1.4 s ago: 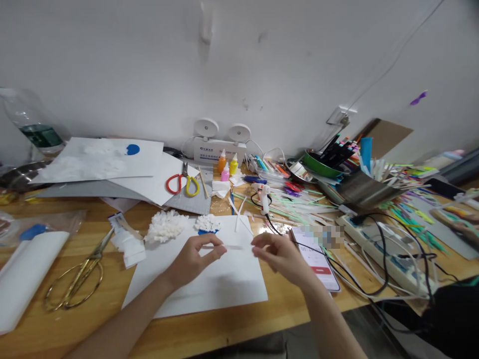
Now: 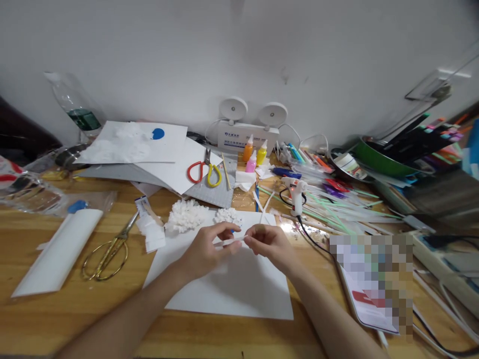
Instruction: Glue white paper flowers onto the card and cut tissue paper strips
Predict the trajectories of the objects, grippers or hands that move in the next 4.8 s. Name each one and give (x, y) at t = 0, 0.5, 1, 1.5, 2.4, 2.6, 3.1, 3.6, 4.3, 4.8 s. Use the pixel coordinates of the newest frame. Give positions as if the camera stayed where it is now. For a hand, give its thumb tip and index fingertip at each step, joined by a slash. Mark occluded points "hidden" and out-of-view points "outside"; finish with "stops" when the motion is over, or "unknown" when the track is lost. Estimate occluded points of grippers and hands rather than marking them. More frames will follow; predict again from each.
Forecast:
left hand: (240, 242)/(241, 234) (238, 241)/(239, 246) (237, 241)/(240, 245) (238, 241)/(241, 242) (238, 242)/(246, 237) (236, 237)/(242, 235) stops

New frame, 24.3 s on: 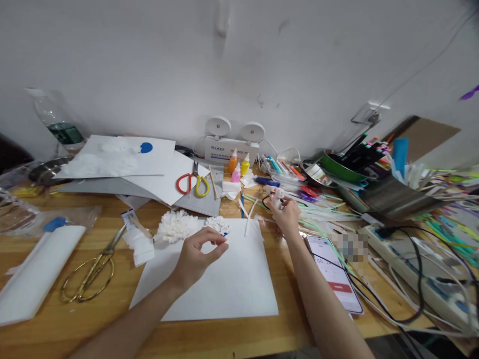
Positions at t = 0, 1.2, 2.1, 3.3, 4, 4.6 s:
white hot glue gun: (278, 200) (266, 231) (263, 235) (263, 234) (264, 236) (265, 228)
small white tissue paper strip: (226, 242) (218, 231) (219, 233) stops
left hand: (225, 245)/(226, 244) (217, 234)/(217, 232) (219, 235)/(218, 232) stops
right hand: (270, 201)/(279, 200) (255, 244)/(254, 244) (253, 251)/(255, 253) (254, 248)/(256, 249) (254, 252)/(253, 250) (256, 242)/(255, 242)

